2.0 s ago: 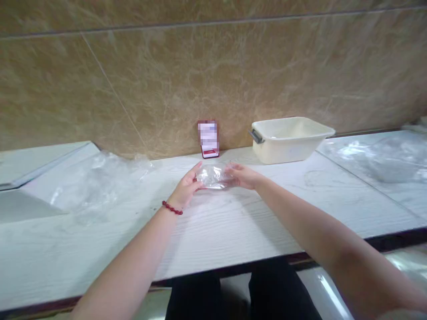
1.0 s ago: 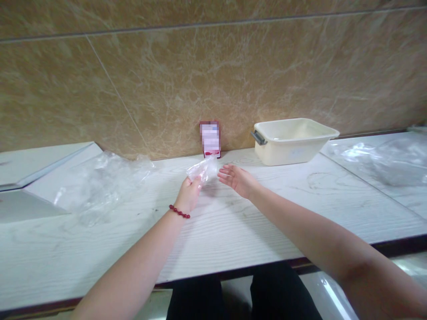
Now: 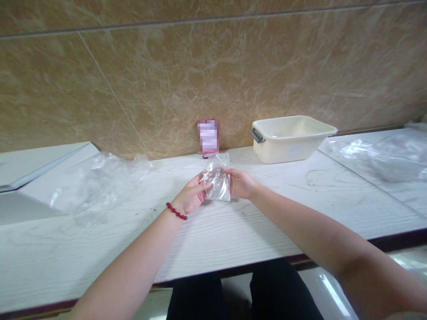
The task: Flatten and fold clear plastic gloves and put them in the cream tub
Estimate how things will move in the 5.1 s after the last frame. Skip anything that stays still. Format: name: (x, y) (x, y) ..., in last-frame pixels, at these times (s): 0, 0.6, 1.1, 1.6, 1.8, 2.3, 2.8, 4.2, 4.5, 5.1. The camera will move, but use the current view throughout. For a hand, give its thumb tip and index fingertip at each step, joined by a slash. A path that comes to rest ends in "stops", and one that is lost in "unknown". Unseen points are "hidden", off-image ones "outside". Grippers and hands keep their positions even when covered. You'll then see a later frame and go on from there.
clear plastic glove: (217, 179) (218, 177) (223, 177) (279, 94) (284, 106) (279, 121) (275, 131) (276, 130) (276, 130) hidden
left hand: (211, 185)/(213, 170) (215, 189)/(218, 174) (216, 187)/(221, 177) stops
right hand: (223, 170)/(214, 171) (221, 174)/(218, 173) (224, 172)/(221, 168) (282, 103)/(276, 98) (288, 111)/(282, 108) unknown

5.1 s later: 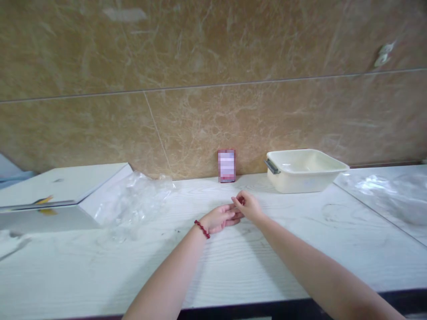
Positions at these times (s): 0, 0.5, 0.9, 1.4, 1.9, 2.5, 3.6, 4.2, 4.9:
clear plastic glove: hidden (142, 200) (142, 200) (142, 197) (151, 198) (148, 201) (198, 199) (232, 203) (239, 212)
left hand: (237, 214)/(243, 206) (236, 213)/(240, 205) (200, 205)/(200, 196) (154, 200)/(155, 198) (139, 189)/(138, 193) (137, 189)/(135, 191) (193, 177)/(189, 185) (216, 195)/(219, 197) (235, 208)/(230, 191)
right hand: (235, 197)/(238, 202) (234, 197)/(238, 201) (234, 197)/(238, 201) (233, 197)/(237, 201) (234, 197)/(238, 201) (234, 196)/(238, 201) (234, 200)/(234, 199) (240, 198)/(240, 186) (242, 197)/(240, 196)

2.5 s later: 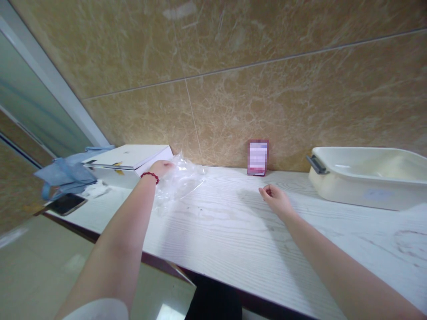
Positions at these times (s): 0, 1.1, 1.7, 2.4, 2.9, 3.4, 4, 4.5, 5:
clear plastic glove: (180, 178) (219, 178) (255, 193) (260, 201) (274, 241) (270, 258) (269, 183) (266, 220) (273, 237)
left hand: (173, 167)/(171, 168) (219, 160)/(214, 167) (240, 184)/(243, 187) (259, 200)/(256, 180) (249, 193)/(255, 188) (253, 178)/(252, 179) (255, 142)/(256, 141) (251, 201)/(255, 200) (257, 251)/(257, 251)
right hand: (260, 189)/(264, 195) (259, 192)/(259, 192) (266, 191)/(269, 178) (269, 190)/(266, 188) (286, 198)/(283, 199) (280, 187)/(279, 186) (287, 142)/(284, 141) (280, 204)/(273, 201) (279, 255)/(275, 250)

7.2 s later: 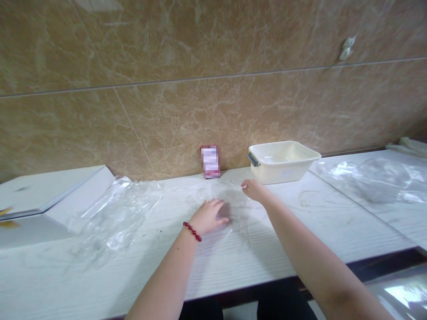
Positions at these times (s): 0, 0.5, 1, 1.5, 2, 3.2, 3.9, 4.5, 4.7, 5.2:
left hand: (226, 219)/(224, 202) (243, 241)/(240, 211) (249, 242)/(243, 213) (247, 242)/(242, 213) (228, 203)/(231, 200) (229, 210)/(228, 206) (222, 213)/(225, 207) (223, 214)/(225, 207) (222, 213)/(223, 206) (244, 227)/(246, 214)
right hand: (244, 189)/(242, 187) (250, 203)/(251, 202) (250, 201)/(251, 202) (245, 198)/(241, 192) (238, 206)/(234, 199) (247, 217)/(238, 208) (248, 219)/(238, 206) (247, 220)/(236, 208) stops

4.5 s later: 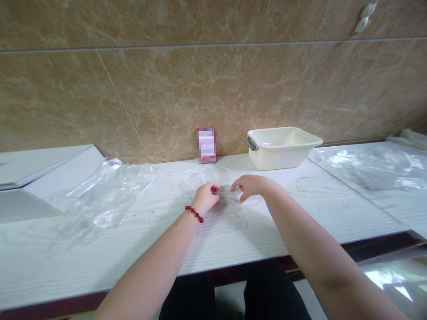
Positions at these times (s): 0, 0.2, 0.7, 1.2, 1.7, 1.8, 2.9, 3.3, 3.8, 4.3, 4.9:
clear plastic glove: (222, 197) (221, 197) (220, 196) (220, 196) (220, 197) (220, 197) (215, 198) (214, 197) stops
left hand: (217, 197)/(219, 191) (217, 196)/(218, 190) (238, 209)/(241, 197) (220, 209)/(219, 204) (223, 207)/(226, 204) (223, 211)/(225, 208) (183, 179)/(181, 179) (184, 180)/(182, 181) (187, 175)/(183, 171) (195, 188)/(192, 173) (195, 188)/(197, 177)
right hand: (242, 203)/(231, 191) (242, 203)/(231, 191) (242, 205)/(233, 192) (245, 204)/(232, 192) (244, 203)/(232, 191) (243, 204)/(232, 192) (243, 204)/(232, 191) (243, 203)/(232, 191) (242, 203)/(232, 191) (226, 182)/(223, 175) (206, 185)/(204, 185)

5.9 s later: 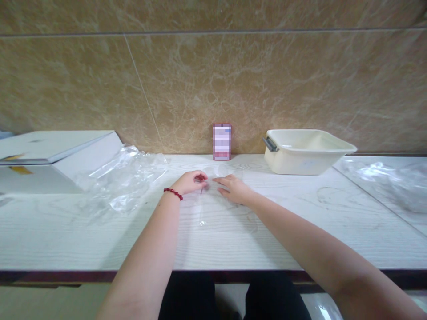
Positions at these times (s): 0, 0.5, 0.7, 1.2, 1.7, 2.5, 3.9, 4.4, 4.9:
right hand: (219, 190)/(212, 180) (223, 185)/(221, 173) (222, 184)/(220, 173) (225, 182)/(220, 182) (225, 181)/(221, 182) (224, 182)/(220, 182) (225, 181)/(223, 181) (226, 181)/(224, 179) (249, 198)/(244, 194)

